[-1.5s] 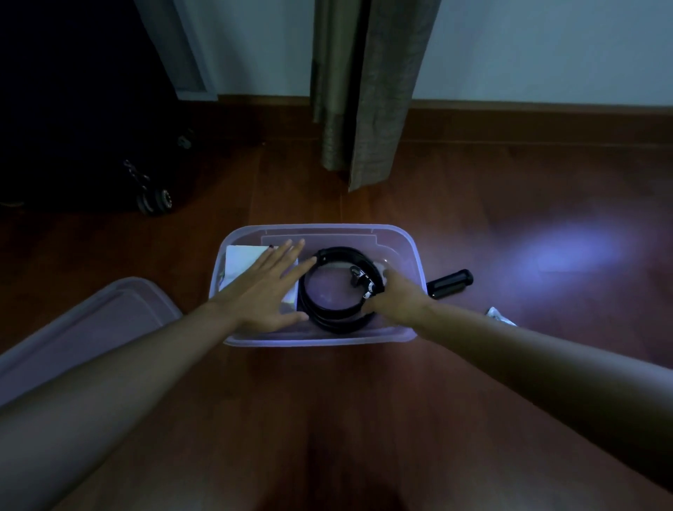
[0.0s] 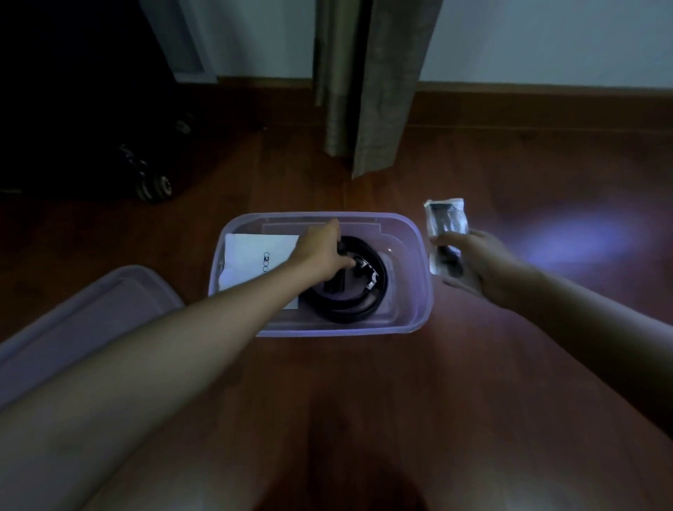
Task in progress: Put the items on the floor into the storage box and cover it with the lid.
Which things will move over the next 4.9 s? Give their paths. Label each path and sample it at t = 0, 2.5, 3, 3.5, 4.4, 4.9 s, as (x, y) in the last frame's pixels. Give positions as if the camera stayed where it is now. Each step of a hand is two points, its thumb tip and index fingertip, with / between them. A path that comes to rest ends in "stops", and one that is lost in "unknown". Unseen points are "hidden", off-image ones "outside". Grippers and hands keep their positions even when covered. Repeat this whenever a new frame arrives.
clear plastic lid: (84, 325) (29, 381) (165, 317) (299, 253) (316, 276) (316, 277)
silvery plastic packet: (451, 242) (383, 274) (383, 274) (383, 274) (383, 274) hidden
right hand: (432, 242)/(435, 239) (122, 314)/(143, 260) unknown

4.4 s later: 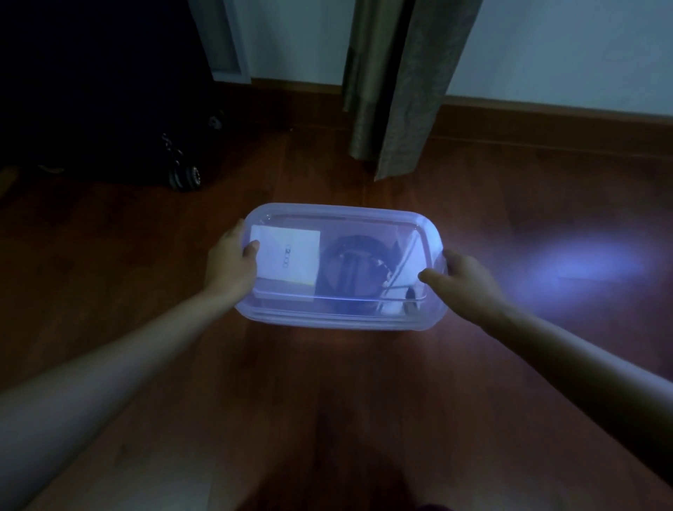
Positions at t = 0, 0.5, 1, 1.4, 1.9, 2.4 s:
clear plastic storage box: (342, 274) (342, 274) (323, 258) (269, 201) (284, 152) (288, 128)
clear plastic lid: (342, 263) (343, 264) (322, 251) (268, 193) (284, 143) (288, 117)
left hand: (254, 240)/(238, 216) (260, 240)/(238, 215) (272, 311)/(268, 255) (219, 237)/(205, 214) (230, 188)/(219, 156) (239, 153)/(226, 134)
right hand: (424, 270)/(431, 273) (404, 283)/(447, 246) (385, 316)/(422, 243) (333, 242)/(349, 187) (335, 185)/(356, 152) (336, 157)/(357, 127)

